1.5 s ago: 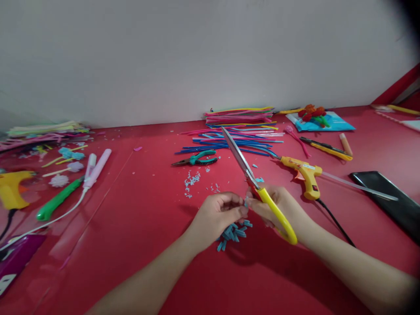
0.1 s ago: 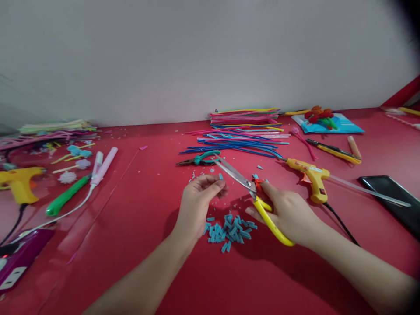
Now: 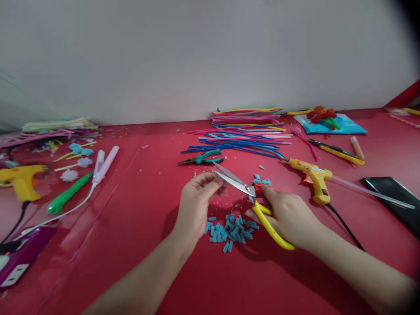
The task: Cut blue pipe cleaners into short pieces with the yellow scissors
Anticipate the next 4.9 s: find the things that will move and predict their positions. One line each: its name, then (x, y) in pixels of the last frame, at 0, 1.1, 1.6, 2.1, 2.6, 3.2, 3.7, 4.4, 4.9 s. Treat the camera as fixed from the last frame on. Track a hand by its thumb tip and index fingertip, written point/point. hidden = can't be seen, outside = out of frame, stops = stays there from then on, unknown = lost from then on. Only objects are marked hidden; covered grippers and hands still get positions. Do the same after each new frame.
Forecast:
yellow-handled scissors: (253, 195) (252, 197) (253, 197) (256, 197) (273, 187) (274, 186) (273, 184) (272, 184) (262, 191)
short blue pipe cleaner piece: (217, 174) (215, 172) (215, 172) (223, 176) (256, 208) (256, 206) (255, 207) (255, 206) (229, 180)
left hand: (198, 181)/(200, 180) (196, 180)/(198, 178) (196, 180)/(198, 178) (202, 182)/(203, 180) (232, 207)/(235, 212) (230, 206)/(234, 215) (230, 207)/(232, 215) (231, 207)/(231, 208) (207, 186)/(206, 184)
right hand: (230, 209)/(241, 202) (231, 209)/(241, 205) (231, 210)/(243, 207) (229, 208)/(242, 209) (237, 200)/(239, 207) (234, 198)/(235, 204) (234, 197)/(233, 204) (234, 198)/(235, 204) (231, 204)/(241, 197)

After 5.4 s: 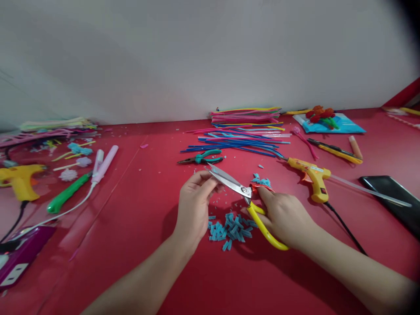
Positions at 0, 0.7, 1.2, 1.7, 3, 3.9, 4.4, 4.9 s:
yellow-handled scissors: (249, 196) (250, 196) (255, 195) (266, 192) (260, 186) (259, 194) (259, 194) (249, 193)
short blue pipe cleaner piece: (215, 173) (215, 173) (218, 174) (252, 204) hidden hidden hidden hidden
short blue pipe cleaner piece: hidden hidden hidden hidden hidden (250, 209) (248, 202) (218, 173)
left hand: (195, 180)/(196, 177) (195, 179)/(196, 175) (196, 179)/(196, 177) (227, 207)/(229, 209) (228, 218)/(230, 219) (222, 212)/(225, 213) (223, 202)/(224, 204) (198, 180)/(198, 176)
right hand: (228, 207)/(238, 203) (230, 207)/(241, 205) (228, 205)/(241, 206) (233, 201)/(238, 204) (241, 195)/(246, 194) (235, 207)/(237, 207) (232, 205)/(238, 206) (228, 206)/(236, 198)

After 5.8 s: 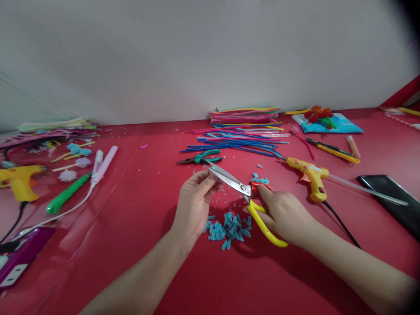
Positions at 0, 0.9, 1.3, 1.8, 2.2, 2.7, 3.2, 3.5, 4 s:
yellow-handled scissors: (249, 194) (250, 193) (265, 185) (261, 187) (252, 190) (248, 194) stops
short blue pipe cleaner piece: (213, 172) (213, 171) (245, 194) (251, 202) (224, 178) (214, 172) stops
left hand: (193, 177)/(195, 172) (192, 176)/(195, 172) (221, 196)/(225, 198) (231, 207)/(229, 205) (203, 184)/(202, 182) (195, 179)/(196, 178) (195, 178)/(197, 176) stops
right hand: (229, 207)/(237, 201) (229, 206)/(241, 204) (229, 196)/(228, 196) (231, 203)/(234, 204) (228, 203)/(238, 200) (229, 206)/(237, 200) (229, 206)/(239, 202) (231, 206)/(239, 203) (230, 206)/(242, 203)

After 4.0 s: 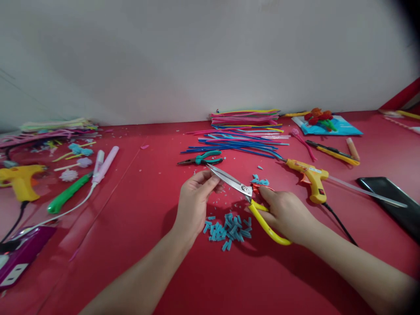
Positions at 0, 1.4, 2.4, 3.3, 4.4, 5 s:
short blue pipe cleaner piece: (215, 172) (222, 177) (214, 173) (216, 173) (226, 179) (215, 173)
left hand: (195, 178)/(197, 175) (202, 182)/(201, 179) (195, 178)/(196, 175) (196, 178)/(198, 175) (206, 185)/(205, 184) (196, 179)/(197, 177)

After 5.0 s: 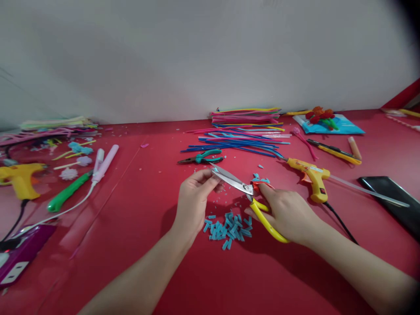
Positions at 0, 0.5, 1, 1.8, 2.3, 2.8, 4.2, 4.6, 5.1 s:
yellow-handled scissors: (251, 193) (252, 194) (252, 194) (256, 192) (267, 186) (259, 192) (254, 194) (254, 193) (266, 184)
short blue pipe cleaner piece: (216, 171) (215, 172) (215, 171) (222, 174) (256, 205) (230, 180) (216, 172) (216, 171) (241, 191)
left hand: (196, 178)/(198, 176) (196, 177)/(198, 178) (196, 177)/(197, 174) (202, 180)/(202, 178) (232, 205)/(235, 208) (209, 185)/(209, 184) (197, 177)/(199, 176) (196, 176)/(198, 175) (218, 195)/(219, 195)
right hand: (231, 207)/(241, 200) (232, 205)/(242, 201) (232, 205)/(243, 203) (233, 201)/(241, 201) (234, 202)/(236, 203) (231, 206)/(240, 200) (233, 204)/(245, 200) (232, 203)/(246, 200) (232, 196)/(232, 197)

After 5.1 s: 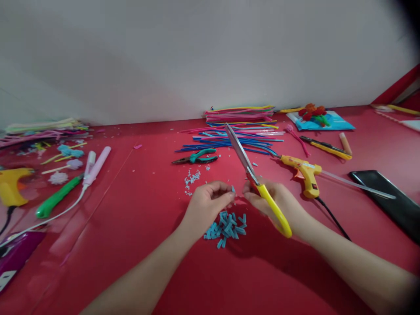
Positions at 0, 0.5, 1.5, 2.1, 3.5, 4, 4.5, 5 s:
yellow-handled scissors: (257, 182) (259, 183) (269, 167) (265, 174) (256, 172) (268, 169) (263, 174) (260, 171)
short blue pipe cleaner piece: (233, 189) (244, 204) hidden hidden hidden hidden hidden hidden
left hand: (211, 194)/(211, 194) (220, 199)/(224, 205) (207, 195)/(207, 185) (198, 179)/(187, 157) (206, 202)/(203, 165) (222, 196)/(213, 162) (192, 210)/(190, 169) (194, 185)/(200, 183)
right hand: (224, 194)/(225, 196) (225, 199)/(228, 204) (247, 176)/(253, 180) (240, 180)/(243, 184) (222, 180)/(230, 184) (230, 176)/(234, 181) (228, 180)/(231, 184) (226, 179)/(230, 184)

